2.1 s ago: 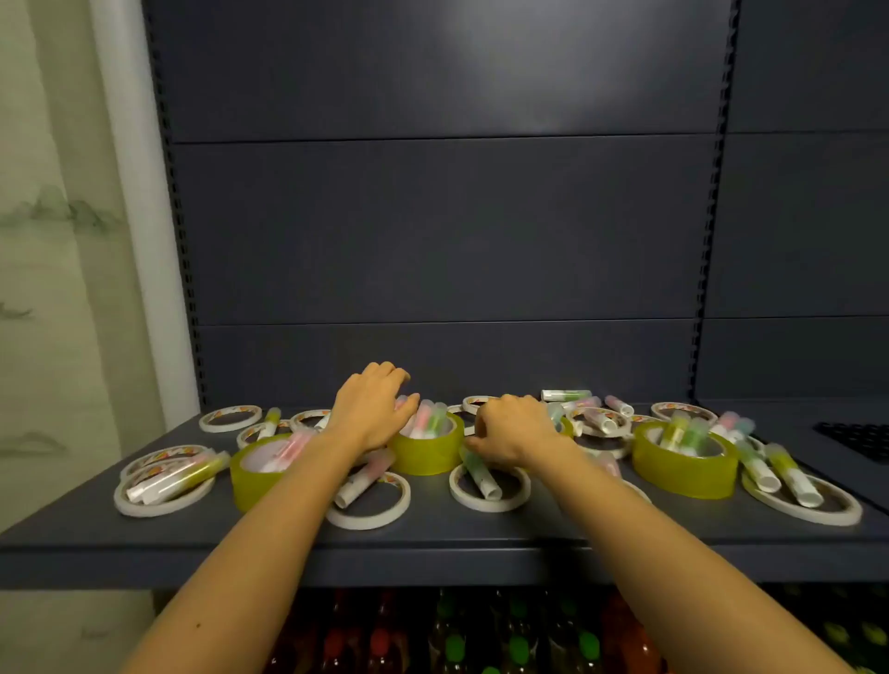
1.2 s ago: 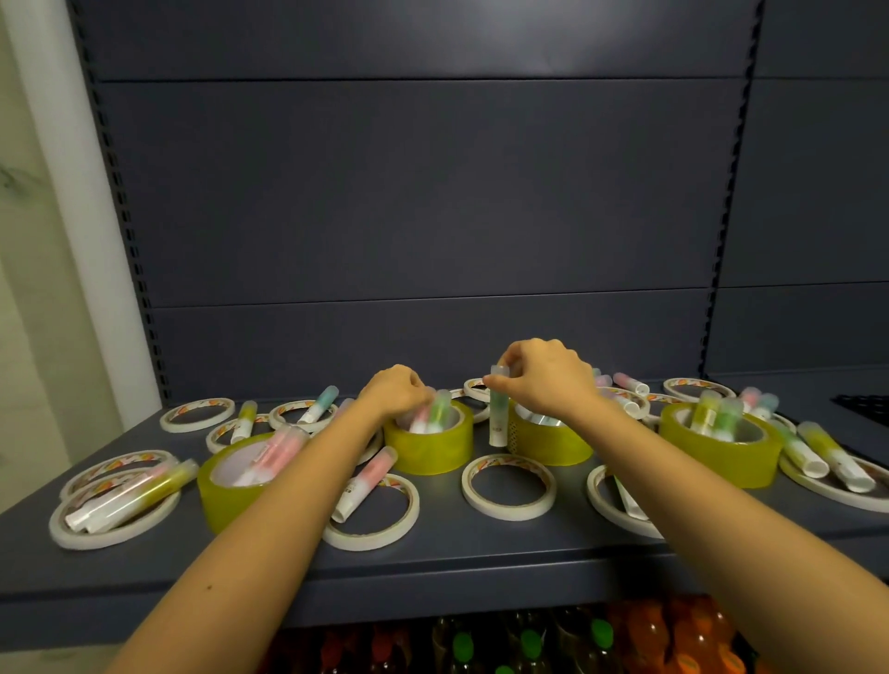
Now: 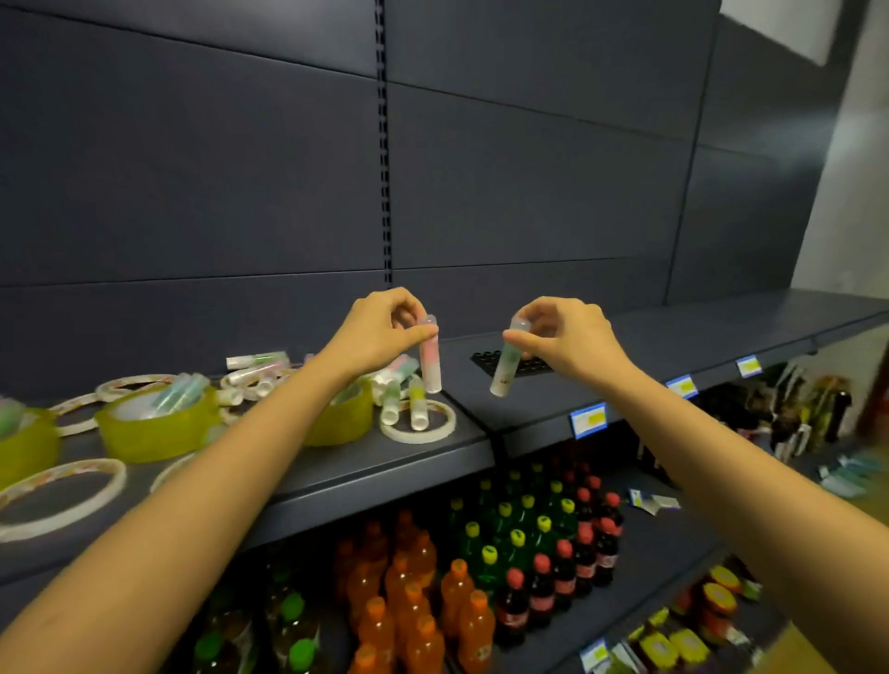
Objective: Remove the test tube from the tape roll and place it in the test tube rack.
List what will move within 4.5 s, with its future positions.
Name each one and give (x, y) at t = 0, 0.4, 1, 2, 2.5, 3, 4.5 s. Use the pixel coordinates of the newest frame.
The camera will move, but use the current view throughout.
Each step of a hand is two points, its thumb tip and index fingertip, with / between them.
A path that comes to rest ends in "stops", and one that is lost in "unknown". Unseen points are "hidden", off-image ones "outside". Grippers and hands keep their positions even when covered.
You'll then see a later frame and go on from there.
pink test tube: (431, 356) (489, 346) (484, 326) stops
teal test tube: (508, 359) (562, 352) (517, 318) (496, 329) stops
yellow test tube: (328, 385) (328, 385) (328, 385) (328, 385) (328, 385) (328, 385) (394, 307)
green test tube: (341, 384) (341, 384) (341, 384) (341, 384) (341, 384) (341, 384) (476, 311)
left hand: (437, 322)/(425, 319) (495, 318)/(482, 314) (488, 308)/(477, 304) (488, 313)/(476, 312) (433, 289)/(421, 292) (336, 319)/(328, 327) (393, 286)/(385, 286)
right hand: (505, 330)/(512, 328) (556, 327)/(562, 321) (512, 302)/(512, 296) (487, 313)/(489, 305) (490, 301)/(489, 307) (423, 324)/(415, 328) (479, 282)/(485, 281)

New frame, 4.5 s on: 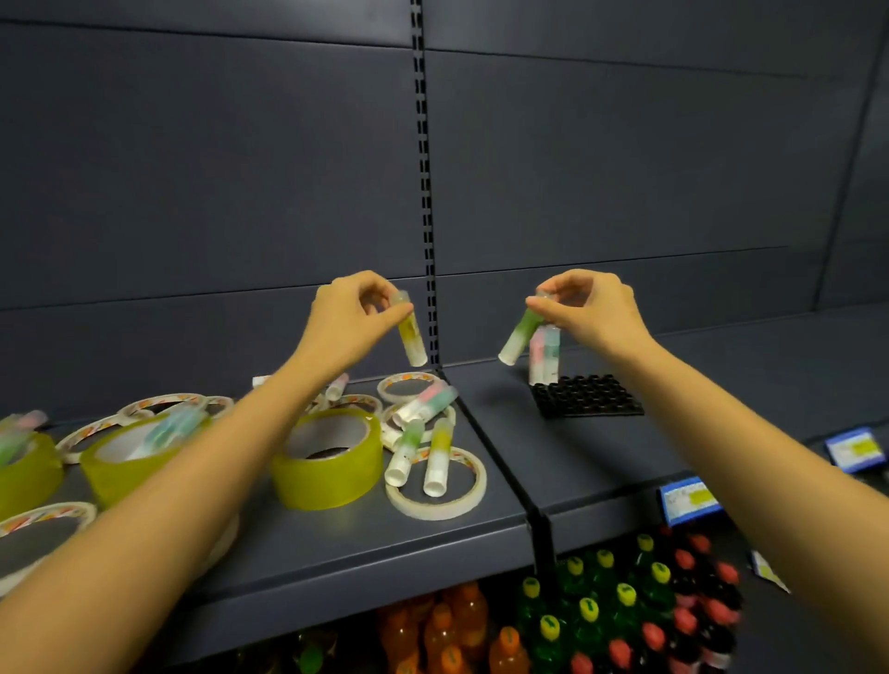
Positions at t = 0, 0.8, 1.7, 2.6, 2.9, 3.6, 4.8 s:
yellow test tube: (410, 331) (582, 344) (572, 353) stops
green test tube: (521, 335) (615, 331) (588, 351) stops
pink test tube: (418, 402) (418, 402) (418, 402) (418, 402) (418, 402) (412, 410) (609, 346)
teal test tube: (432, 407) (432, 407) (432, 407) (432, 407) (430, 410) (501, 357) (666, 332)
left hand: (409, 304)/(399, 303) (583, 326)/(574, 321) (574, 318)/(562, 320) (403, 332)/(398, 334) (371, 354)/(360, 359) (456, 388)/(432, 381) (622, 330)/(617, 327)
right hand: (525, 296)/(535, 293) (609, 306)/(616, 299) (579, 327)/(584, 319) (485, 349)/(487, 356) (430, 389)/(474, 398) (511, 322)/(521, 328) (672, 307)/(676, 308)

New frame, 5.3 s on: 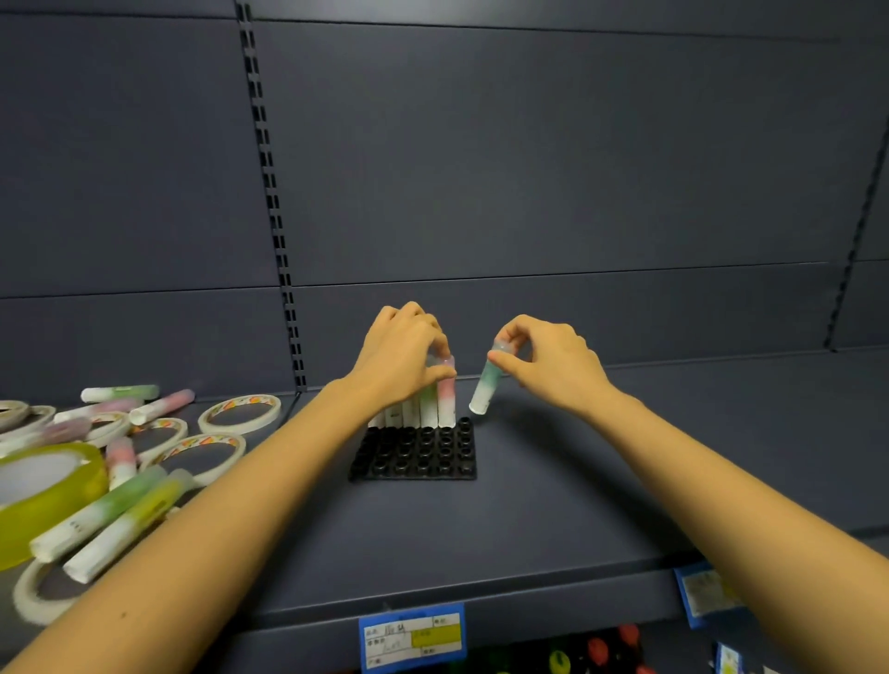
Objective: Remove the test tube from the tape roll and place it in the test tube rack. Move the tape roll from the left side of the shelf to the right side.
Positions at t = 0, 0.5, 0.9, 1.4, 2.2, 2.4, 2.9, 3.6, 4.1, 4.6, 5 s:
teal test tube: (489, 378) (465, 393) stops
thin white tape roll: (196, 460) (196, 460) (196, 460) (196, 460) (201, 459) (203, 429) (231, 380) (410, 359) (449, 361) (525, 367) (698, 377)
green test tube: (100, 513) (100, 513) (100, 513) (100, 513) (100, 513) (100, 513) (132, 518) (324, 391) (369, 400) (370, 390) (370, 390)
left hand: (462, 363)/(450, 347) (445, 353)/(450, 347) (327, 325)/(329, 319) (137, 365)/(150, 367) (25, 413)/(39, 426) (89, 430)/(69, 450) (192, 471)/(148, 469) (333, 352)/(322, 359) (377, 363)/(362, 362) (376, 343)/(347, 342) (514, 340)/(491, 342)
right hand: (489, 349)/(498, 345) (456, 359)/(466, 348) (450, 336)/(468, 362) (280, 368)/(289, 376) (221, 441)/(268, 433) (230, 396)/(266, 398) (274, 347)/(307, 358) (455, 341)/(476, 364) (492, 339)/(511, 361) (560, 348)/(580, 370) (728, 361)/(752, 385)

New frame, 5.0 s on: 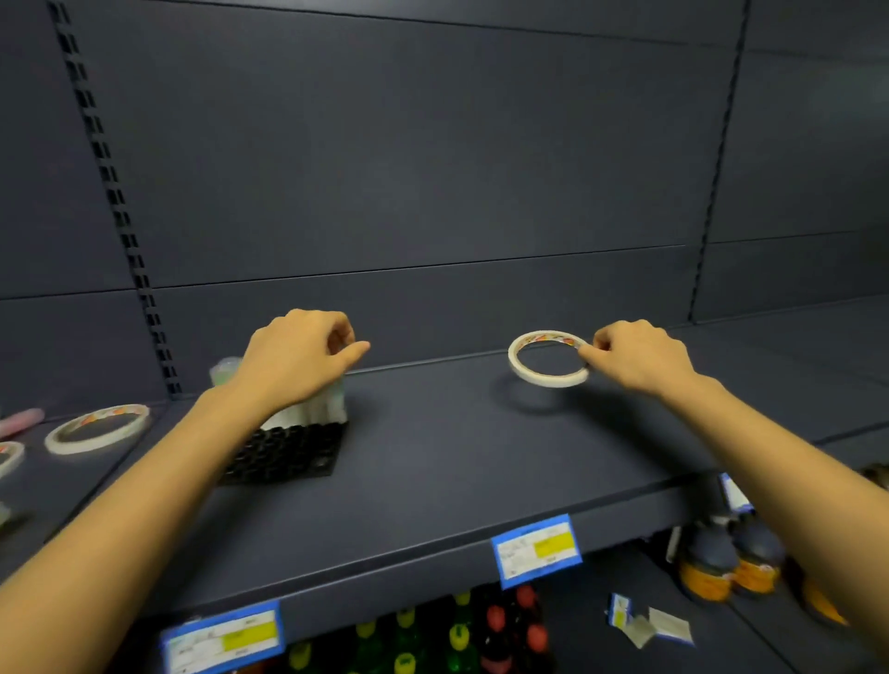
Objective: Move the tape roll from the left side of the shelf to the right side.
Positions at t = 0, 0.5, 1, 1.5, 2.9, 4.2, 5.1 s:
thin white tape roll: (550, 357) (667, 383) (667, 399) stops
yellow test tube: hidden hidden hidden hidden (24, 460) (260, 400) (260, 392)
thin white tape roll: outside outside outside hidden outside (131, 442) (508, 417)
left hand: (370, 333)/(351, 337) (537, 354)/(513, 359) (490, 396)/(464, 397) (110, 553)/(75, 552) outside (88, 422)/(69, 447) (462, 397)/(435, 424)
right hand: (578, 340)/(597, 360) (690, 364)/(715, 386) (587, 362)/(584, 353) (289, 471)/(291, 442) outside (216, 362)/(246, 356) (625, 409)/(607, 389)

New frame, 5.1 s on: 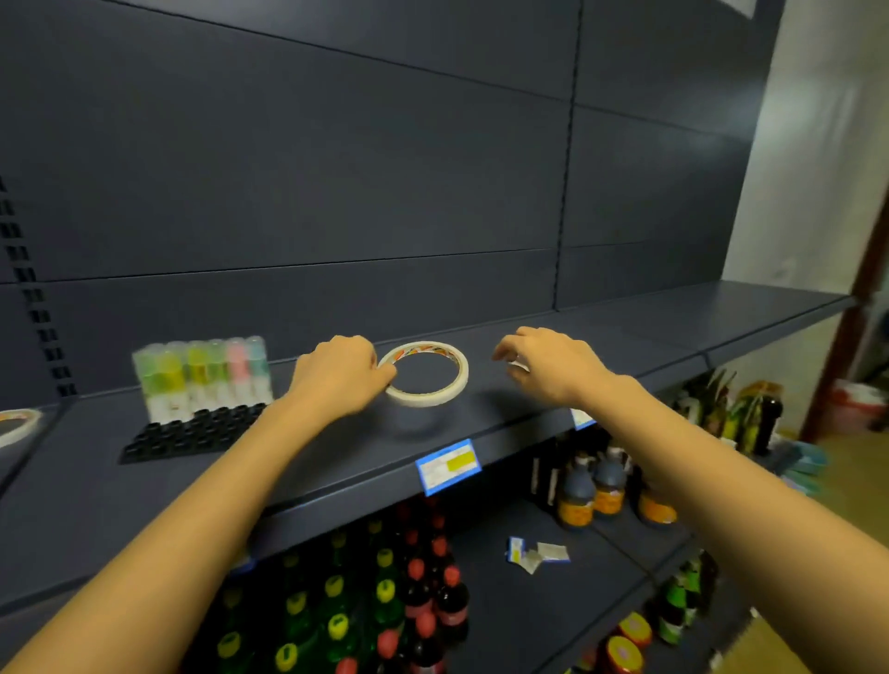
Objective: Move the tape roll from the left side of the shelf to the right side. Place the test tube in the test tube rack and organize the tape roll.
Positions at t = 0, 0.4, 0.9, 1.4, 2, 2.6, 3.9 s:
thin white tape roll: (424, 372) (550, 349) (591, 341) (591, 352) stops
left hand: (387, 360)/(366, 383) (524, 334)/(507, 355) (570, 328)/(559, 335) (554, 308)/(533, 315) (438, 388)/(413, 391) outside outside
right hand: (506, 359)/(493, 348) (638, 348)/(622, 344) (657, 315)/(646, 312) (600, 301)/(589, 298) (480, 356)/(457, 351) (183, 512)/(147, 505) outside

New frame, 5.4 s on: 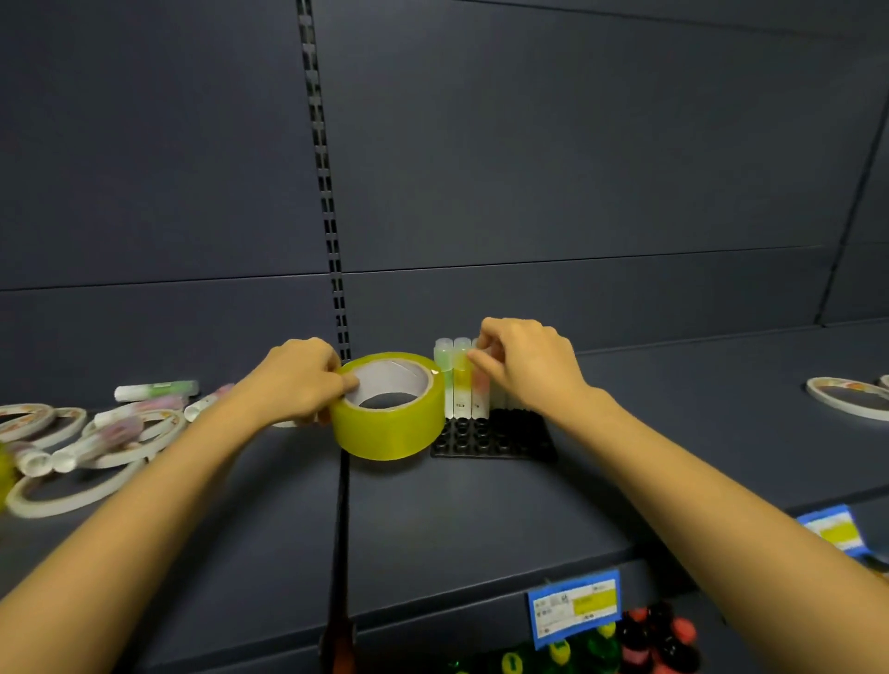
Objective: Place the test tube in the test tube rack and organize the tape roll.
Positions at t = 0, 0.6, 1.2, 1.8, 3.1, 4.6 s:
wide yellow tape roll: (389, 404) (485, 409) (666, 419) (666, 427) stops
pale purple test tube: (99, 443) (99, 443) hidden hidden (98, 445) (239, 400)
pale purple test tube: (140, 410) (140, 410) hidden hidden hidden (153, 396)
left hand: (354, 373)/(332, 397) (448, 375)/(430, 397) (624, 389)/(612, 409) (472, 420)/(440, 421) outside (137, 373)/(136, 361)
right hand: (467, 343)/(482, 341) (572, 355)/(565, 346) (743, 362)/(733, 362) (535, 393)/(524, 396) (76, 422)/(133, 384) (237, 370)/(243, 349)

